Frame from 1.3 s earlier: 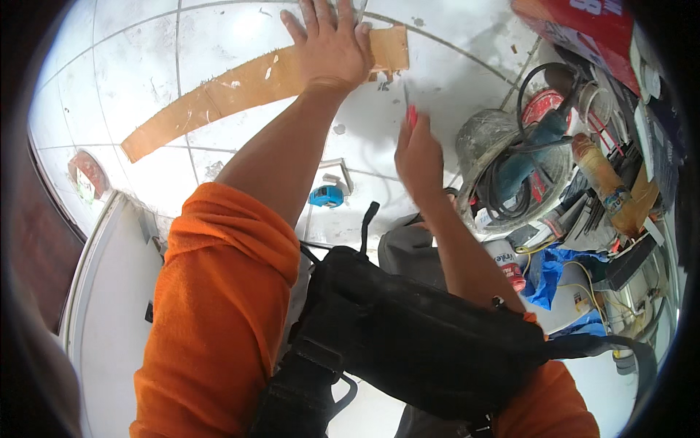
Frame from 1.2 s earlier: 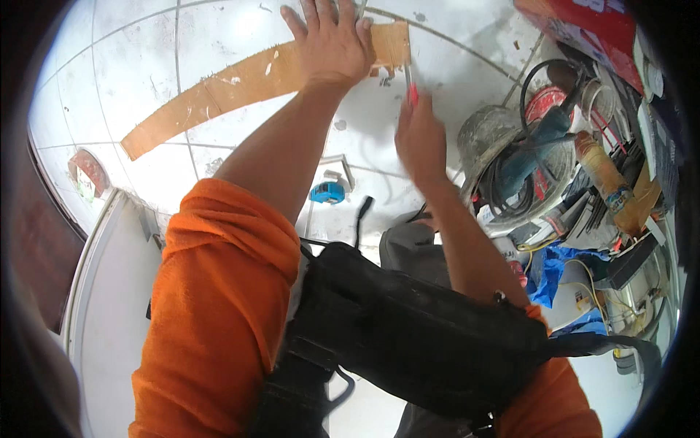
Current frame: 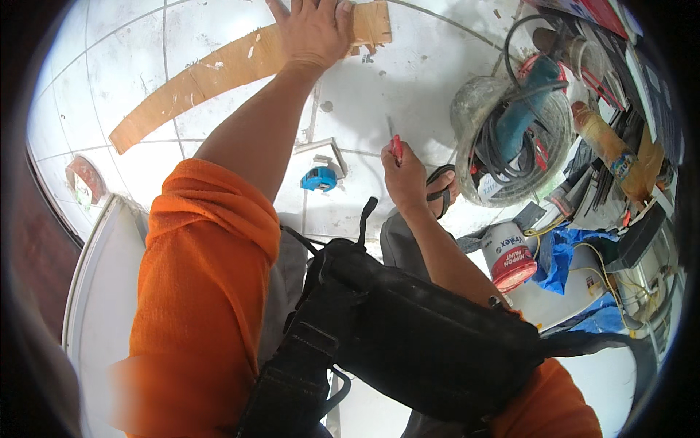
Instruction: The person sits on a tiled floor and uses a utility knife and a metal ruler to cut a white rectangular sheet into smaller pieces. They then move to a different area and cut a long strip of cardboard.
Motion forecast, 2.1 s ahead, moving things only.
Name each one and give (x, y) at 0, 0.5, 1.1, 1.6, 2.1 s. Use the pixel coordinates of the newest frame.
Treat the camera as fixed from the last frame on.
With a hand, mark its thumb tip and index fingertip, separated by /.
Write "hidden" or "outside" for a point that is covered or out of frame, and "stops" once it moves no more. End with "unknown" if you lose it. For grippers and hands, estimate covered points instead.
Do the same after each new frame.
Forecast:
long brown cardboard-like strip: (243, 60) (228, 141) (150, 334) (145, 426) (121, 434)
red utility knife: (397, 148) (393, 110) (337, 358) outside outside
left hand: (349, 5)/outside (332, 117)/(326, 95) (238, 295)/(241, 286) (195, 429)/(215, 399) unknown
right hand: (386, 147)/(390, 149) (366, 129)/(375, 112) (271, 358)/(288, 340) outside outside

